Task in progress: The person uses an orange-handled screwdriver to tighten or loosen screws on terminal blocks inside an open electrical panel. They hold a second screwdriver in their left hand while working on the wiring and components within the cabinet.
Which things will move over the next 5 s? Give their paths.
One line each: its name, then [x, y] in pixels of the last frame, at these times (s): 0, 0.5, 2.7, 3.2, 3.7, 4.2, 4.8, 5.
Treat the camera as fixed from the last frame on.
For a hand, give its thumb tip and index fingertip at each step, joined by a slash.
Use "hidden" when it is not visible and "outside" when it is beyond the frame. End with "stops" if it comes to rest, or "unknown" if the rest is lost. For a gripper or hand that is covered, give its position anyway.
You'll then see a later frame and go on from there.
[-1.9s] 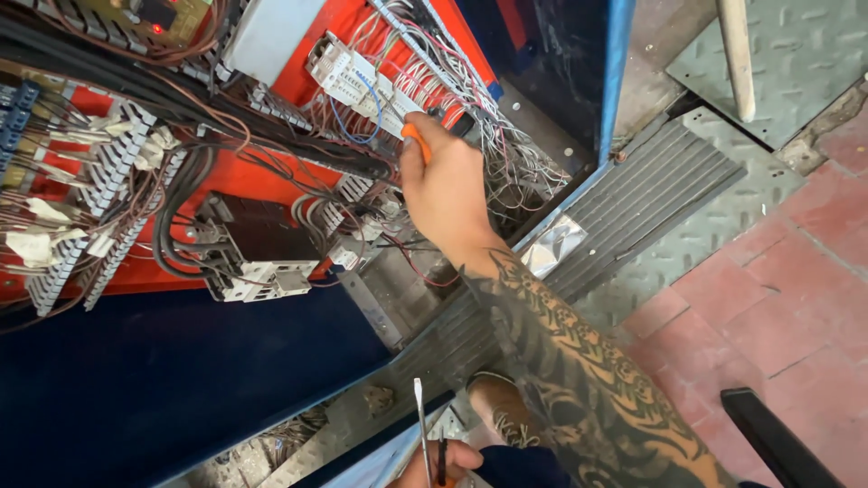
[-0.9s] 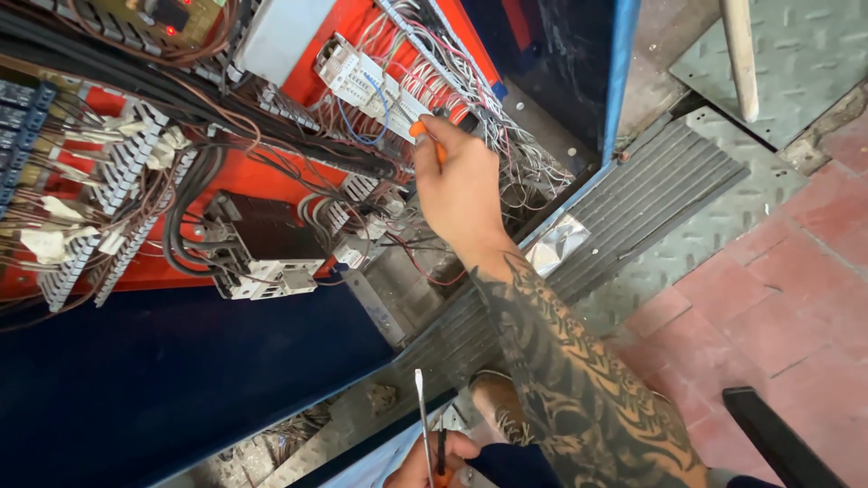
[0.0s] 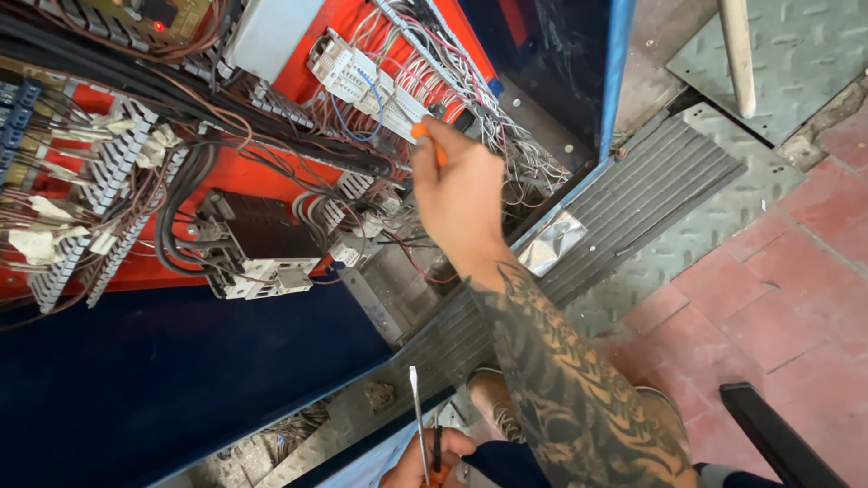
small orange-handled screwdriver: [419, 130] [422, 145] [414, 161] [428, 159] [422, 149] [424, 146] [413, 140] [410, 139]
pair of orange-handled screwdrivers: [431, 451] [433, 453] hidden hidden [403, 431] [415, 430] [422, 436] [422, 436]
right hand: [431, 144]/[427, 120] [428, 164]/[429, 129] [413, 183]/[419, 152] [424, 184]/[432, 157] [425, 173]/[426, 142] [428, 167]/[428, 142] [421, 153]/[415, 136] [418, 154]/[407, 144]

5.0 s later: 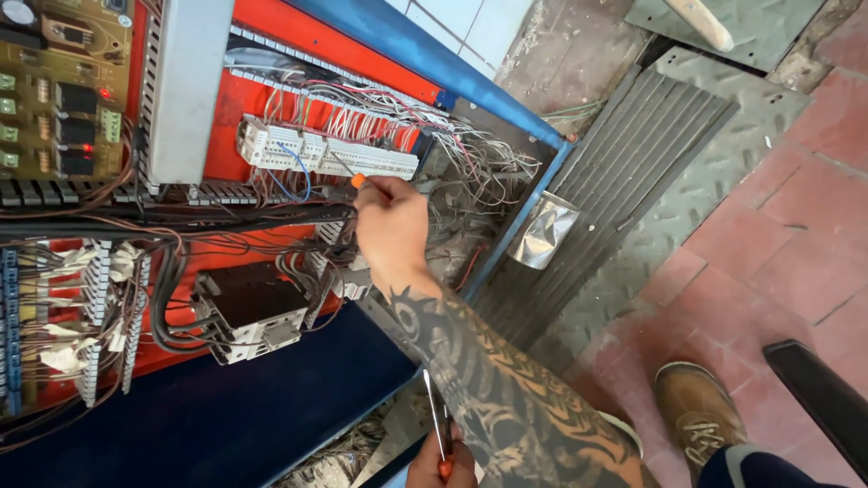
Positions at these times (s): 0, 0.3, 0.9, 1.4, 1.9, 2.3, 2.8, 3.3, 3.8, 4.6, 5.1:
small orange-handled screwdriver: [358, 180] [359, 183] [358, 181] [357, 183] [359, 180] [359, 180] [361, 179] [361, 180] [372, 196] [373, 184] [368, 172]
right hand: [368, 192]/[358, 185] [367, 195]/[363, 174] [365, 188]/[357, 184] [369, 187]/[355, 188] [372, 186]/[361, 200] [375, 187]/[362, 211] [379, 180]/[355, 196] [379, 179]/[362, 202] [389, 205]/[388, 234] [382, 204]/[381, 176] [379, 190]/[373, 162]

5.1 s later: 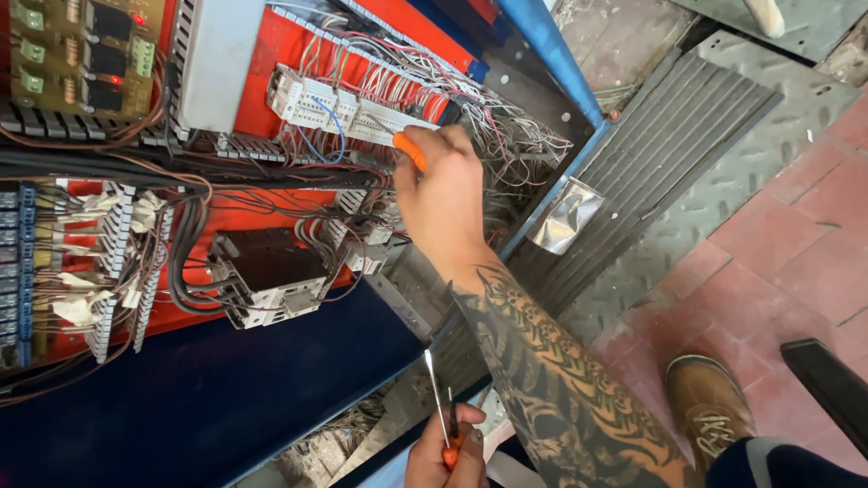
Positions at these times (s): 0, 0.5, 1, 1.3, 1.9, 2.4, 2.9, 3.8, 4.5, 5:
right hand: [411, 160]/[406, 130] [411, 165]/[408, 135] [408, 157]/[404, 144] [410, 153]/[391, 159] [398, 160]/[395, 148] [408, 145]/[397, 151] [403, 151]/[398, 145] [409, 146]/[397, 151] [410, 144]/[398, 154] [411, 147]/[402, 172]

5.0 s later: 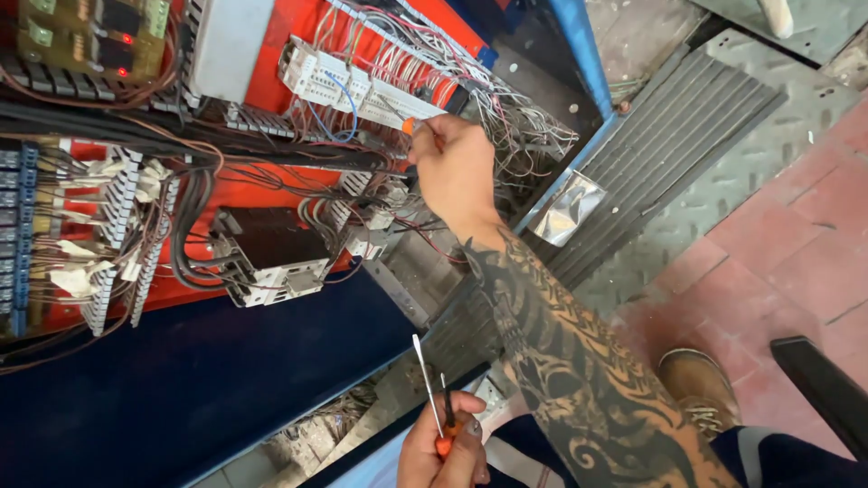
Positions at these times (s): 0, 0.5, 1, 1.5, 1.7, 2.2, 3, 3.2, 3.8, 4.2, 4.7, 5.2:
small orange-handled screwdriver: [408, 126] [409, 127] [431, 137] [421, 142] [420, 138] [416, 136] [410, 124] [411, 122] [411, 125] [413, 120] [413, 123] [437, 145]
pair of orange-handled screwdrivers: [443, 423] [441, 424] [440, 423] [445, 424] [442, 426] [442, 426] [443, 441] [442, 442] [439, 445] [440, 450] [441, 435] [441, 435]
left hand: [475, 418]/[483, 409] [474, 420]/[481, 410] [474, 417]/[482, 409] [479, 416]/[485, 410] [478, 417]/[485, 411] [477, 421]/[484, 413] [475, 445]/[487, 431] [475, 446]/[488, 431] [471, 446]/[486, 436] [473, 445]/[487, 442] [474, 433]/[484, 424] [477, 436]/[485, 423]
right hand: [423, 129]/[413, 154] [424, 132]/[415, 158] [445, 146]/[429, 164] [433, 157]/[427, 143] [430, 152]/[426, 136] [427, 149]/[421, 134] [419, 132]/[411, 123] [422, 131]/[405, 133] [423, 130]/[412, 126] [421, 124]/[410, 123] [426, 126]/[416, 115] [447, 152]/[434, 134]

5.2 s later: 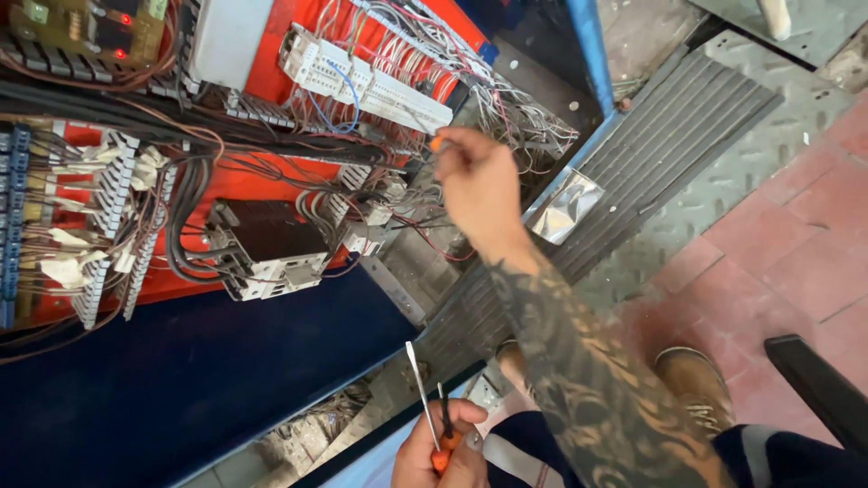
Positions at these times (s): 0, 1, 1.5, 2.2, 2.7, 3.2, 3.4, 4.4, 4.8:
small orange-handled screwdriver: [437, 142] [417, 125] [416, 118] [417, 124] [415, 117] [412, 124] [414, 123] [416, 124] [424, 137]
right hand: [447, 150]/[434, 131] [425, 138]/[419, 118] [422, 123]/[414, 124] [428, 123]/[415, 131] [419, 121]/[413, 125] [419, 120]/[412, 125] [421, 124]/[411, 127] [426, 131]/[418, 127] [437, 144]/[419, 148]

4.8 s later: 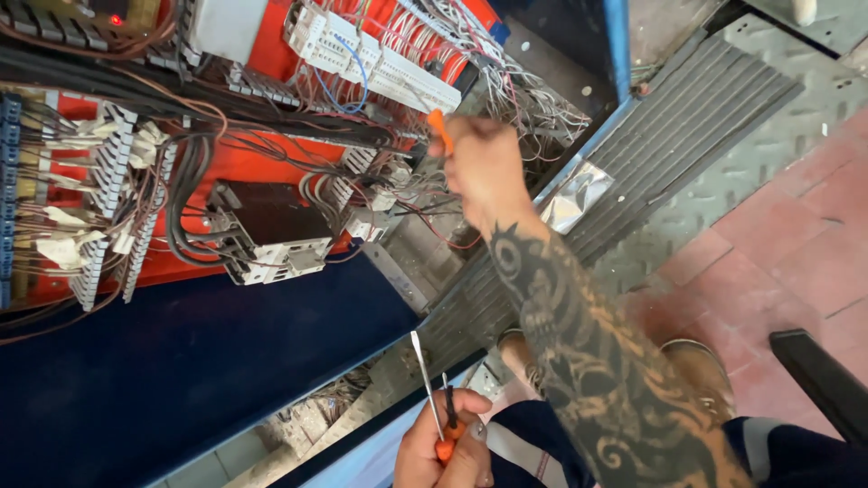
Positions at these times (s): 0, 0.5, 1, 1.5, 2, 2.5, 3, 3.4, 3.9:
small orange-handled screwdriver: [435, 119] [443, 114] [437, 115] [439, 116] [435, 110] [436, 100] stops
left hand: [482, 417]/[490, 410] [482, 426]/[490, 413] [480, 424]/[489, 413] [481, 423]/[487, 416] [480, 423]/[488, 419] [482, 436]/[496, 425] [481, 433]/[493, 428] [485, 435]/[494, 423] [480, 440]/[493, 431]
right hand: [449, 127]/[430, 131] [452, 126]/[444, 113] [447, 127]/[442, 114] [449, 126]/[443, 114] [442, 121]/[435, 109] [446, 102]/[434, 110] [444, 110]/[435, 105] [436, 104]/[437, 110] [442, 109]/[426, 110]

